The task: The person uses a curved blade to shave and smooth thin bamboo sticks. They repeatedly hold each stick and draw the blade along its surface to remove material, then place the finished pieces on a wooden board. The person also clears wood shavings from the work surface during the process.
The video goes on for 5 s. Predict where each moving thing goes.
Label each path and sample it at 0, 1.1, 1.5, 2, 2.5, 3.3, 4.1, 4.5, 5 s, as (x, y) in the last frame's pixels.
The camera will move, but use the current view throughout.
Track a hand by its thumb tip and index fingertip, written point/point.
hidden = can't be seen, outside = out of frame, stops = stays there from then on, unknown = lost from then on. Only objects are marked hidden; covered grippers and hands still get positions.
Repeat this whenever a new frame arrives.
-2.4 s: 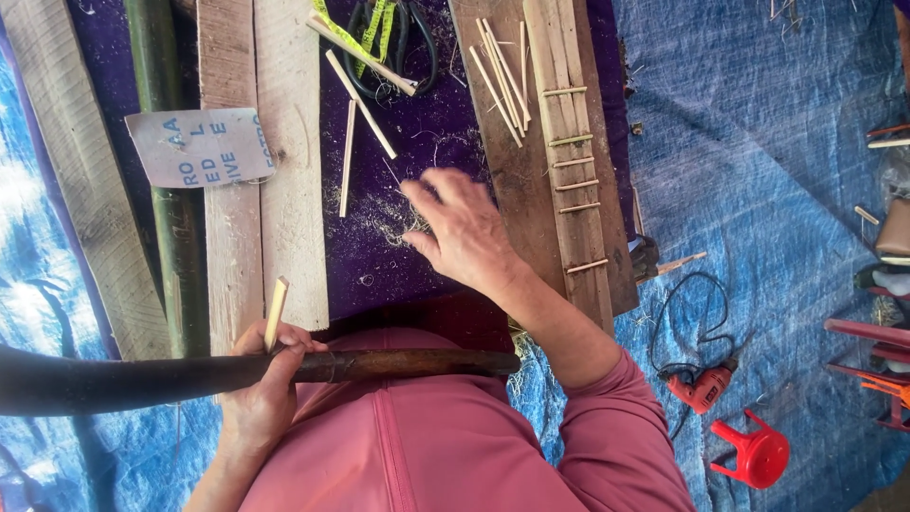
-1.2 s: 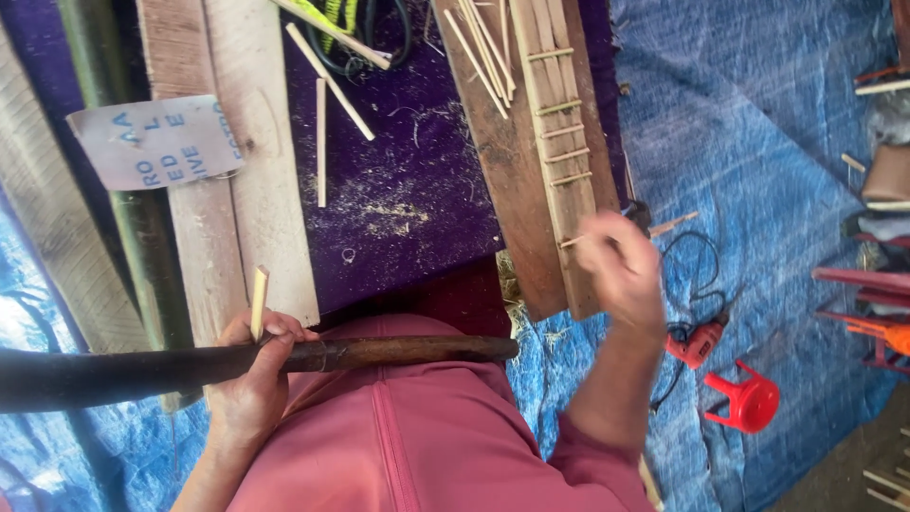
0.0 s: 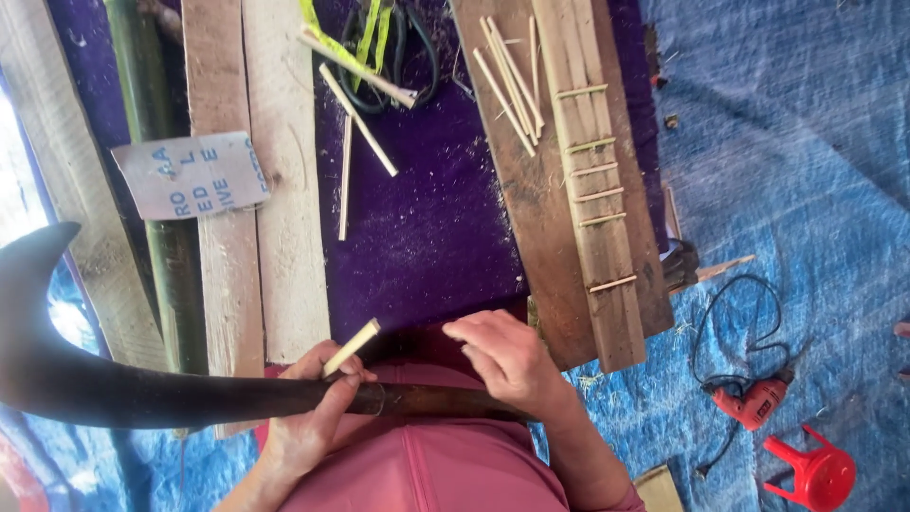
curved billhook knife with wooden handle: (235, 398) (289, 324) (487, 333) (361, 395) (406, 362) (335, 428) (358, 395) (428, 339) (396, 351)
thin bamboo stick: (344, 354) (352, 300) (352, 329) (362, 343) (336, 389) (356, 363) (352, 345) (319, 384) (331, 373)
left hand: (355, 370)/(357, 377) (324, 355)/(346, 320) (323, 364)/(341, 385) (323, 376)/(327, 422) (296, 417)/(296, 464) (318, 384)/(328, 417) (306, 398)/(321, 400) (279, 425)/(308, 406) (289, 413)/(319, 389)
right hand: (467, 343)/(449, 331) (394, 367)/(362, 340) (518, 410)/(439, 380) (393, 426)/(346, 363) (416, 378)/(386, 312) (362, 441)/(319, 374) (370, 405)/(371, 319) (430, 361)/(410, 303) (403, 375)/(385, 323)

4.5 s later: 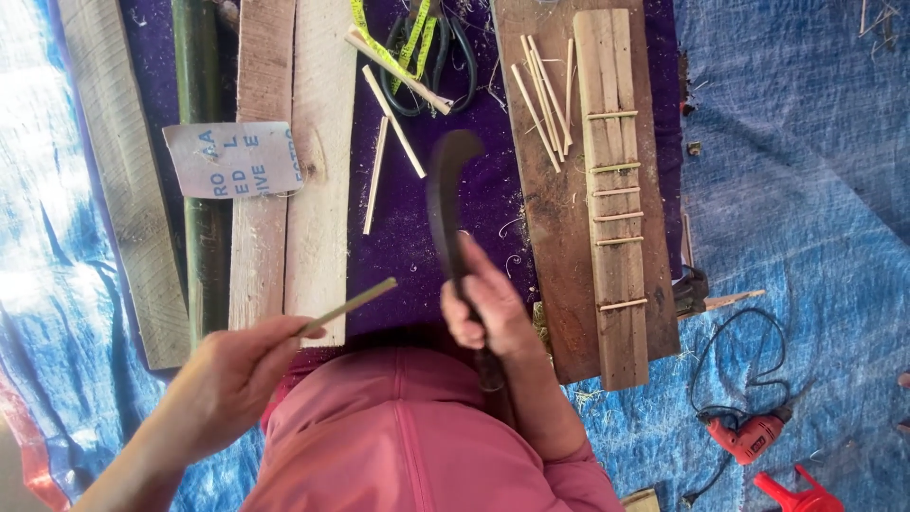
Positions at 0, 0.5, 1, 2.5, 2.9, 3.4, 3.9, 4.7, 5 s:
curved billhook knife with wooden handle: (458, 277) (425, 286) (440, 285) (432, 296) (369, 339) (419, 296) (417, 299) (374, 324) (371, 330)
thin bamboo stick: (346, 309) (358, 301) (348, 313) (355, 311) (372, 272) (346, 306) (336, 288) (371, 276) (367, 276)
left hand: (304, 340)/(332, 330) (315, 330)/(343, 317) (307, 337)/(342, 333) (306, 341)/(330, 358) (335, 299)/(353, 326) (303, 323)/(329, 349) (298, 324)/(325, 339) (313, 316)/(320, 326) (313, 315)/(322, 310)
right hand: (459, 296)/(442, 242) (429, 309)/(416, 259) (443, 304)/(425, 248) (446, 312)/(428, 248) (389, 362)/(361, 272) (415, 315)/(398, 248) (423, 314)/(410, 241) (392, 330)/(368, 266) (393, 339)/(369, 260)

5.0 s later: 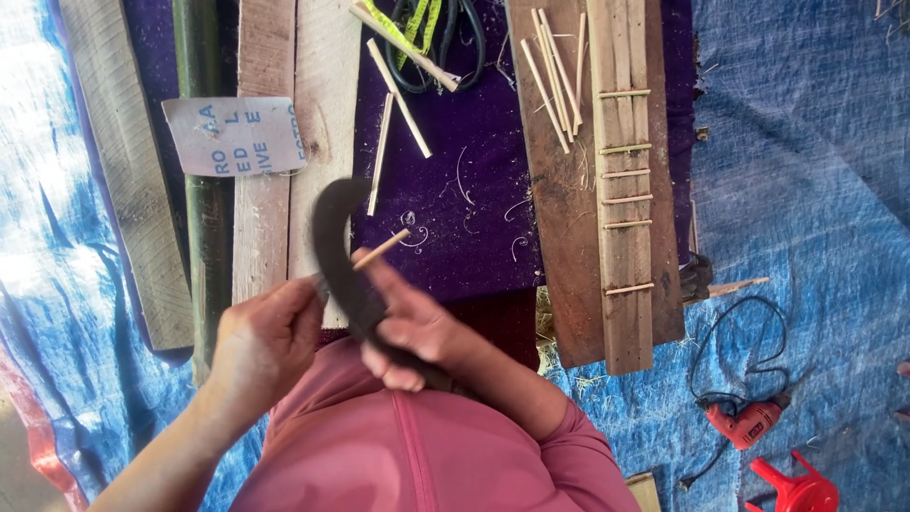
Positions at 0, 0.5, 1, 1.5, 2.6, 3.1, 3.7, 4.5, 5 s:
curved billhook knife with wooden handle: (367, 316) (455, 277) (344, 334) (354, 326) (433, 275) (441, 278) (423, 284) (366, 325) (374, 314)
thin bamboo stick: (363, 262) (311, 286) (371, 281) (372, 277) (339, 280) (348, 294) (346, 271) (389, 271) (388, 271)
left hand: (308, 302)/(317, 296) (273, 324)/(288, 306) (325, 303)/(335, 331) (319, 309)/(318, 335) (295, 314)/(302, 339) (301, 317)/(319, 344) (310, 306)/(329, 309) (338, 284)/(334, 321) (338, 291)/(333, 326)
right hand: (389, 325)/(363, 245) (451, 279)/(441, 217) (365, 345)/(335, 278) (379, 331)/(345, 279) (439, 288)/(424, 221) (442, 283)/(431, 225) (434, 291)/(420, 228) (382, 345)/(357, 268) (395, 331)/(373, 255)

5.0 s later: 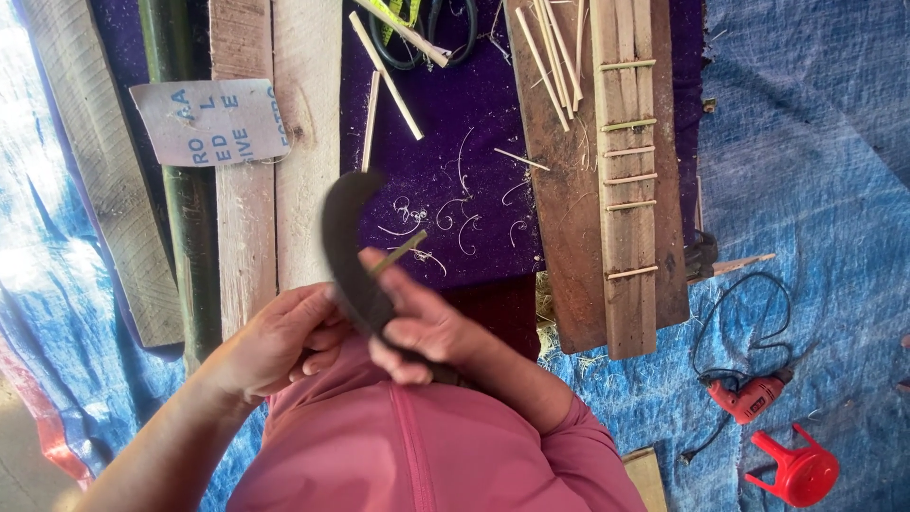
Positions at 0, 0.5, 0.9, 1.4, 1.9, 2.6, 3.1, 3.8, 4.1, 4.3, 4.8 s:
curved billhook knife with wooden handle: (370, 310) (389, 300) (351, 325) (422, 280) (439, 273) (391, 294) (375, 307) (406, 279) (353, 317) (388, 288) (384, 293)
thin bamboo stick: (384, 265) (359, 278) (371, 264) (337, 287) (339, 275) (352, 271) (382, 270) (347, 293) (368, 262) (356, 281) (354, 284)
left hand: (333, 286)/(329, 322) (326, 296)/(334, 328) (326, 295)/(339, 324) (290, 323)/(330, 314) (301, 311)/(331, 301) (322, 303)/(330, 290) (339, 298)/(334, 328) (317, 310)/(304, 345) (322, 289)/(318, 327) (321, 304)/(310, 338) (329, 304)/(336, 335)
right hand: (391, 327)/(367, 249) (407, 320)/(389, 237) (374, 343)/(344, 262) (426, 299)/(409, 232) (442, 285)/(429, 220) (408, 308)/(389, 235) (385, 327)/(352, 271) (416, 297)/(403, 237) (378, 332)/(351, 256) (409, 300)/(386, 249) (397, 314)/(370, 256)

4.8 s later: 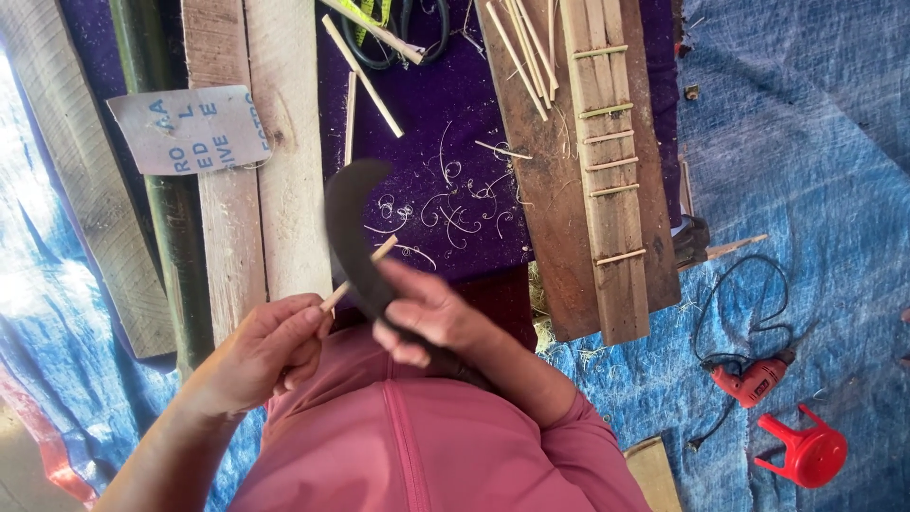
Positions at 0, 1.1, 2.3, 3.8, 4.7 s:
curved billhook knife with wooden handle: (374, 294) (410, 277) (383, 298) (432, 265) (404, 277)
thin bamboo stick: (344, 287) (338, 279) (379, 251) (342, 266) (359, 277)
left hand: (320, 308)/(328, 338) (307, 312)/(332, 328) (336, 285)/(356, 279) (304, 300)/(334, 322) (328, 307)/(341, 283)
right hand: (387, 314)/(358, 258) (417, 294)/(409, 220) (395, 316)/(376, 234) (437, 282)/(429, 209) (409, 283)/(379, 252)

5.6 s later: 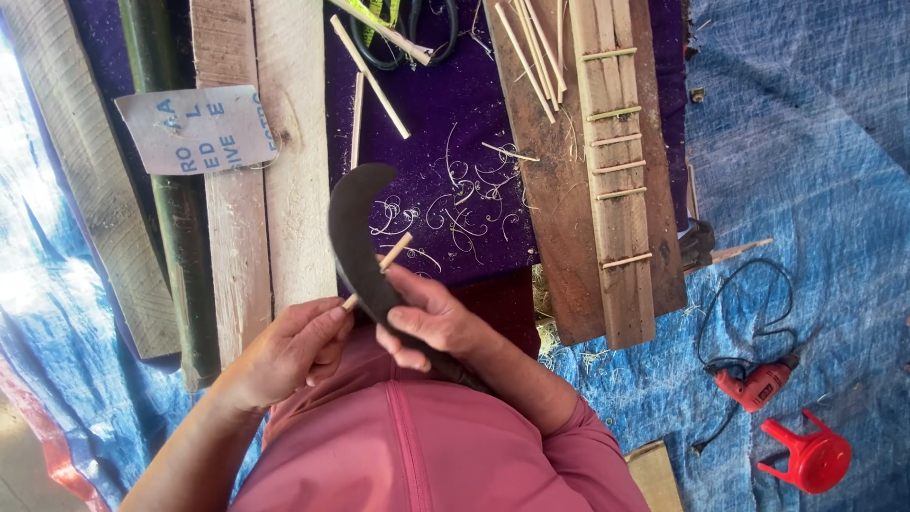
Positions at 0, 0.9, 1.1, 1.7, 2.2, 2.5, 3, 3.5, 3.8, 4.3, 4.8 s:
curved billhook knife with wooden handle: (380, 299) (374, 297) (366, 298) (395, 289) (347, 312) (380, 291) (417, 278) (344, 323) (452, 271) (432, 278) (368, 295)
thin bamboo stick: (381, 265) (342, 290) (339, 292) (343, 292) (365, 254) (344, 269) (347, 269) (371, 269) (345, 293) (346, 289) (370, 262)
left hand: (338, 309)/(344, 346) (315, 308)/(315, 355) (316, 315)/(307, 359) (313, 314)/(331, 346) (314, 301)/(330, 312) (308, 306)/(323, 304) (301, 300)/(324, 283) (337, 303)/(336, 325) (305, 324)/(309, 350) (303, 317)/(332, 329) (311, 308)/(324, 309)
right hand: (386, 323)/(357, 265) (386, 311)/(366, 255) (389, 309)/(373, 250) (404, 293)/(384, 238) (372, 322)/(354, 250) (397, 308)/(385, 230) (429, 287)/(414, 215) (373, 337)/(346, 261) (447, 279)/(435, 218) (429, 283)/(418, 219) (405, 307)/(386, 241)

